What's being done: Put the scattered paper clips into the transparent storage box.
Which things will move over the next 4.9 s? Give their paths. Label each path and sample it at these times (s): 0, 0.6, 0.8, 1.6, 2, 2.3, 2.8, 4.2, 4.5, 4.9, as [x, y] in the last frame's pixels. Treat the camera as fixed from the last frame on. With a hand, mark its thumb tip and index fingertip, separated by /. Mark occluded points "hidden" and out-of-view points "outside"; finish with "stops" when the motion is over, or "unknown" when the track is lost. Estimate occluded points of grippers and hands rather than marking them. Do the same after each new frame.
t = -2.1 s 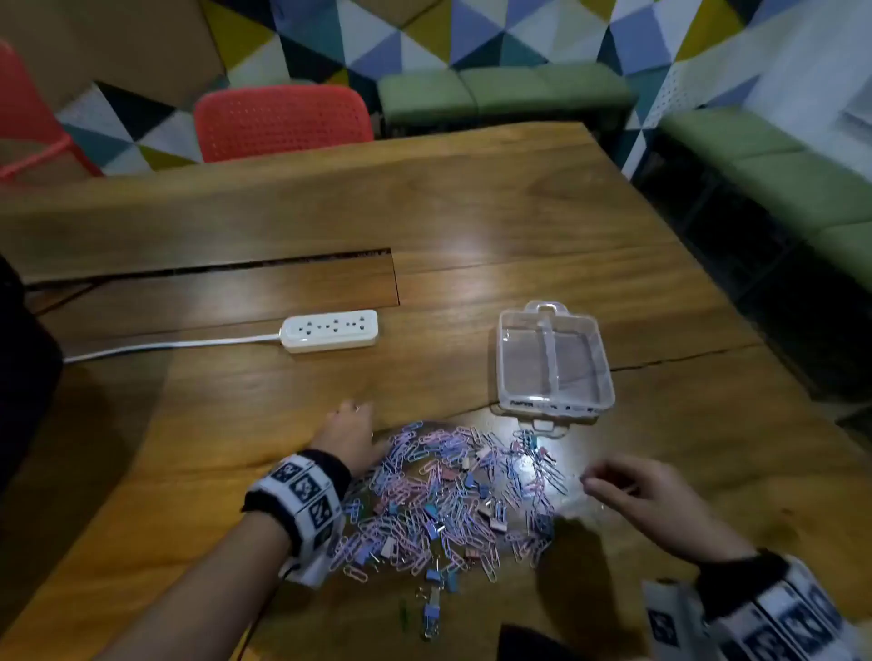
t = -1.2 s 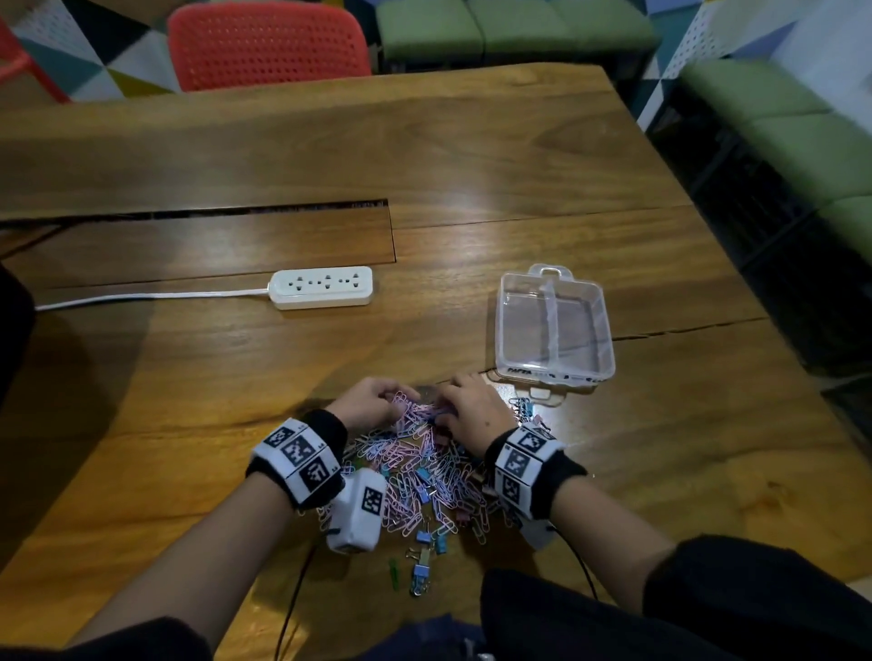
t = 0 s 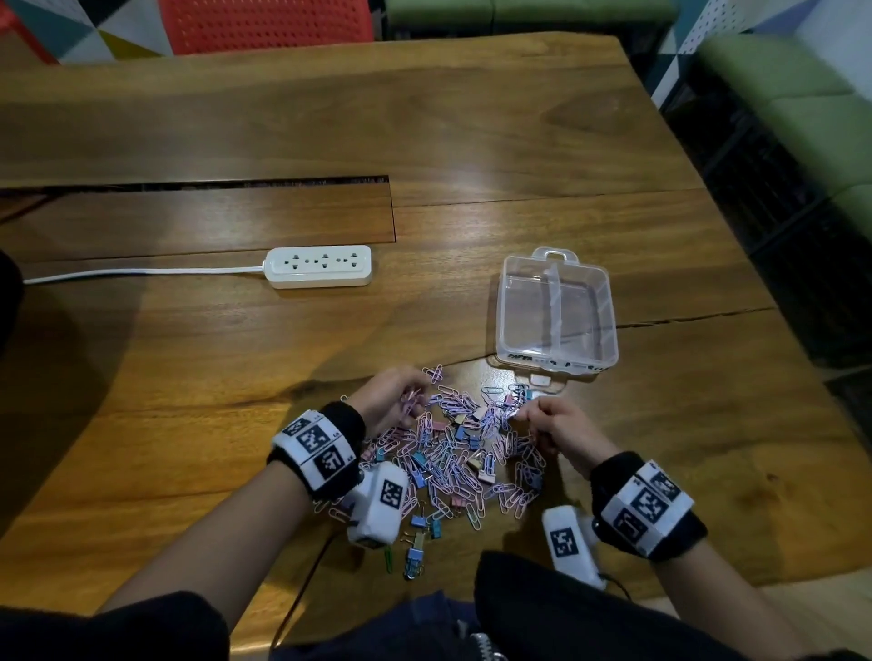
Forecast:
bunch of pastel paper clips: [411, 402] hidden hidden [422, 412] [433, 396] [441, 385] [455, 365] [530, 323] stops
left hand: [429, 379]/[429, 388] [473, 472]/[447, 422] [461, 444]/[443, 422] [430, 388]/[431, 400] [470, 394]/[457, 381] [468, 403]/[454, 399] [466, 352]/[466, 358] [510, 406]/[517, 399] [503, 394]/[504, 373] [497, 374]/[505, 384]
right hand: [529, 410]/[520, 421] [495, 427]/[504, 428] [508, 415]/[513, 422] [489, 428]/[501, 418] [488, 435]/[494, 428] [509, 428]/[526, 427] [540, 310]/[527, 316] [537, 434]/[539, 423] [542, 429]/[535, 425] [565, 418]/[554, 411]

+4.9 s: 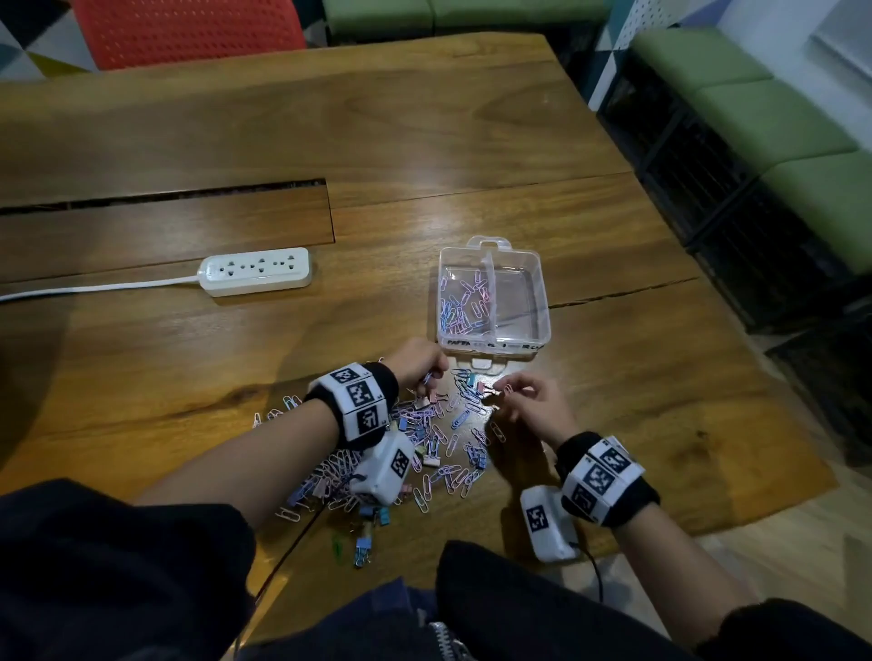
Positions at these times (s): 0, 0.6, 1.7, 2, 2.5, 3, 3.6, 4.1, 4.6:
bunch of pastel paper clips: [429, 380] hidden [408, 373] [408, 377] [408, 383] hidden hidden hidden hidden
small bunch of paper clips: hidden hidden hidden hidden [500, 422] [491, 437] [481, 454] [486, 445] [480, 421]
left hand: [437, 360]/[444, 369] [471, 398]/[453, 383] [435, 345]/[424, 359] [449, 381]/[435, 377] [413, 377]/[414, 366] [451, 390]/[445, 407] [485, 483]/[462, 433] [468, 435]/[458, 438] [414, 419]/[425, 422]
right hand: [505, 397]/[493, 391] [480, 429]/[494, 407] [465, 373]/[472, 374] [468, 372]/[473, 375] [510, 420]/[498, 419] [485, 437]/[490, 437] [481, 458]/[495, 442] [473, 457]/[489, 433] [481, 426]/[469, 420]

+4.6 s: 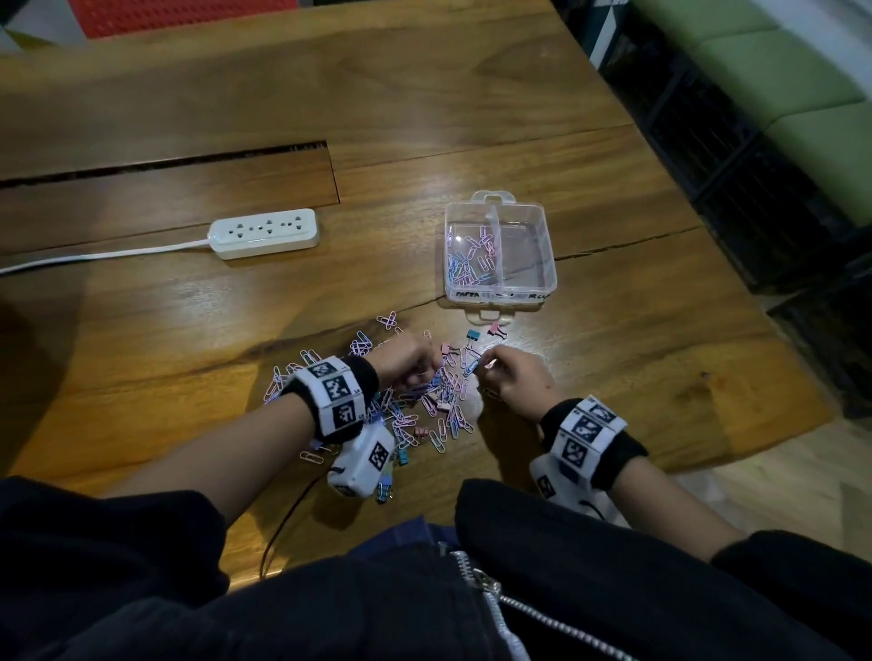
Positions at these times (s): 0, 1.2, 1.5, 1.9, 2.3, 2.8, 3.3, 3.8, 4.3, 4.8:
small bunch of paper clips: [489, 365] [492, 355] hidden hidden hidden [471, 355] [435, 409] [442, 394] [421, 405] [433, 362]
left hand: [426, 363]/[436, 364] [388, 354]/[390, 343] [412, 379]/[394, 372] [429, 400]/[418, 370] [426, 380]/[412, 379] [381, 362]/[376, 356] [387, 356]/[365, 379] [408, 393]/[363, 393] [383, 358]/[377, 378] [349, 328]/[356, 353]
right hand: [490, 370]/[478, 365] [494, 359]/[487, 351] [471, 344]/[487, 352] [446, 391]/[455, 367] [450, 378]/[458, 375] [465, 352]/[462, 354] [433, 425]/[428, 405] [428, 420]/[428, 386] [418, 409]/[425, 394] [436, 368]/[427, 376]

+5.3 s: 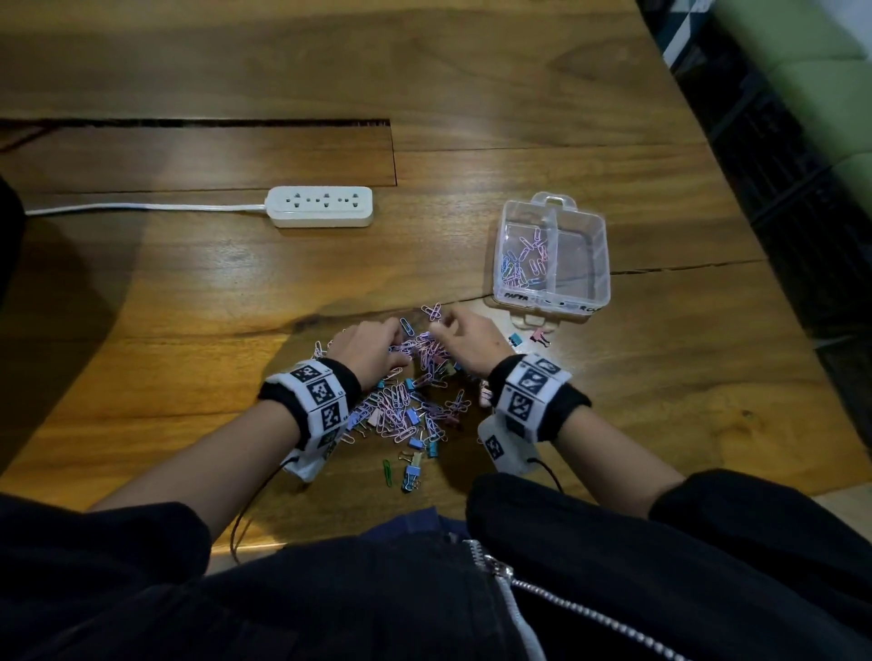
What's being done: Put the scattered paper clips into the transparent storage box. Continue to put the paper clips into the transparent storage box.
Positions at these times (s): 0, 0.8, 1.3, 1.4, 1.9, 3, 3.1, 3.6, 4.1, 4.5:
bunch of pastel paper clips: hidden [412, 312] [526, 256] stops
small bunch of paper clips: [436, 316] [464, 337] [552, 267] [552, 253] [542, 251] hidden hidden hidden hidden hidden
left hand: [413, 353]/[397, 337] [422, 302]/[414, 311] [552, 221]/[543, 236] [555, 212]/[543, 232] [430, 309]/[454, 302] [473, 358]/[475, 328] [469, 360]/[466, 337] [470, 363]/[473, 344] [450, 357]/[456, 349] [439, 345]/[455, 340]
right hand: [430, 322]/[438, 325] [460, 329]/[469, 344] [547, 262]/[553, 273] [548, 244]/[551, 255] [553, 265]/[534, 246] [470, 359]/[503, 343] [468, 366]/[496, 347] [481, 363]/[493, 361] [493, 359]/[498, 353] [500, 361]/[494, 357]

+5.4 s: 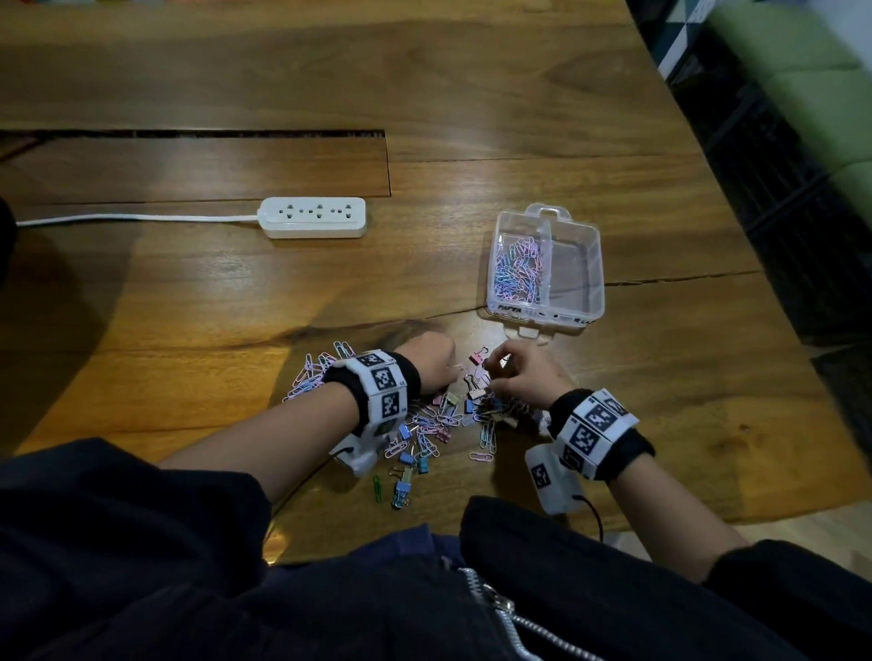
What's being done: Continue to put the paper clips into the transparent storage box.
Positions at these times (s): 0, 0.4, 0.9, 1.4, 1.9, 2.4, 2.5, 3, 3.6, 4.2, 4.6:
handful of pastel paper clips: [431, 345] [433, 343] [424, 350] [417, 356] [409, 362] [408, 353] [408, 351] [408, 341] [416, 348] [436, 345] [410, 360]
teal binder clip: hidden hidden hidden hidden hidden hidden hidden [393, 357] [411, 359] [437, 348] hidden
left hand: [459, 364]/[444, 368] [449, 324]/[444, 337] [442, 364]/[426, 351] [437, 378]/[423, 390] [416, 353]/[422, 346] [427, 389]/[410, 379] [430, 385]/[411, 379] [411, 327]/[412, 340] [431, 325]/[439, 334] [450, 311]/[456, 333] [420, 333]/[438, 338]
right hand: [488, 382]/[486, 365] [473, 380]/[479, 369] [513, 370]/[527, 368] [526, 381]/[541, 373] [548, 391]/[535, 370] [542, 376]/[527, 376] [537, 382]/[521, 381] [514, 396]/[519, 393] [529, 346]/[533, 368] [434, 355]/[441, 354] [500, 356]/[504, 362]

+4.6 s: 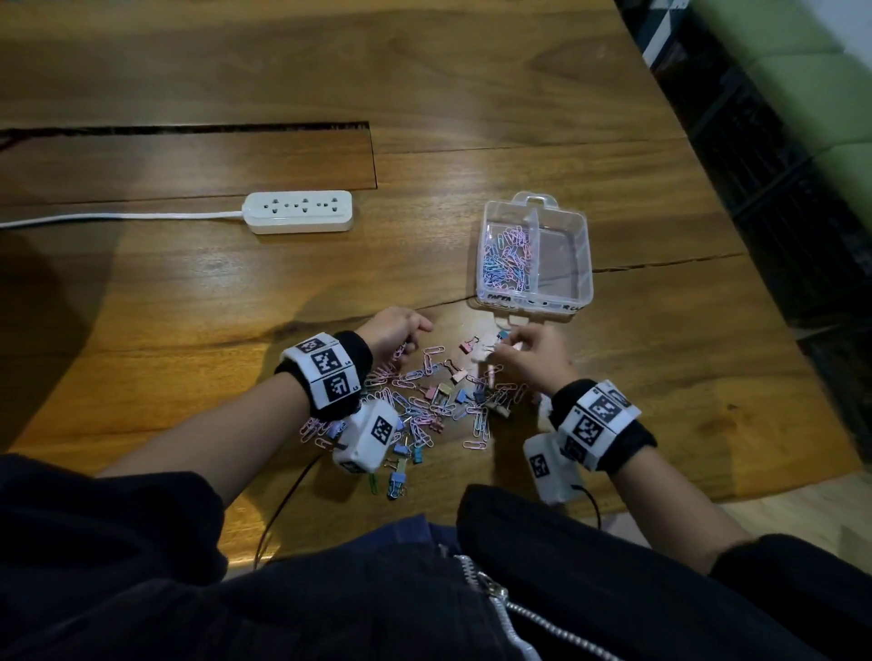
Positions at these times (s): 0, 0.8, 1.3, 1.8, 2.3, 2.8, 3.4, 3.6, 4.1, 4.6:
handful of pastel paper clips: [402, 352] [412, 354] [418, 355] hidden hidden hidden hidden hidden hidden [435, 343]
left hand: [411, 325]/[429, 330] [434, 359]/[418, 363] [415, 356]/[424, 342] [450, 334]/[430, 337] [435, 373]/[417, 373] [432, 369]/[418, 368] [457, 350]/[456, 348] [484, 386]/[480, 377] [484, 380]/[469, 376] [445, 338]/[447, 331]
right hand: [492, 345]/[495, 351] [490, 380]/[499, 379] [512, 365]/[511, 351] [544, 337]/[551, 357] [513, 395]/[512, 392] [522, 374]/[507, 368] [498, 381]/[518, 378] [493, 394]/[507, 391] [497, 393]/[508, 379] [484, 408]/[486, 396]

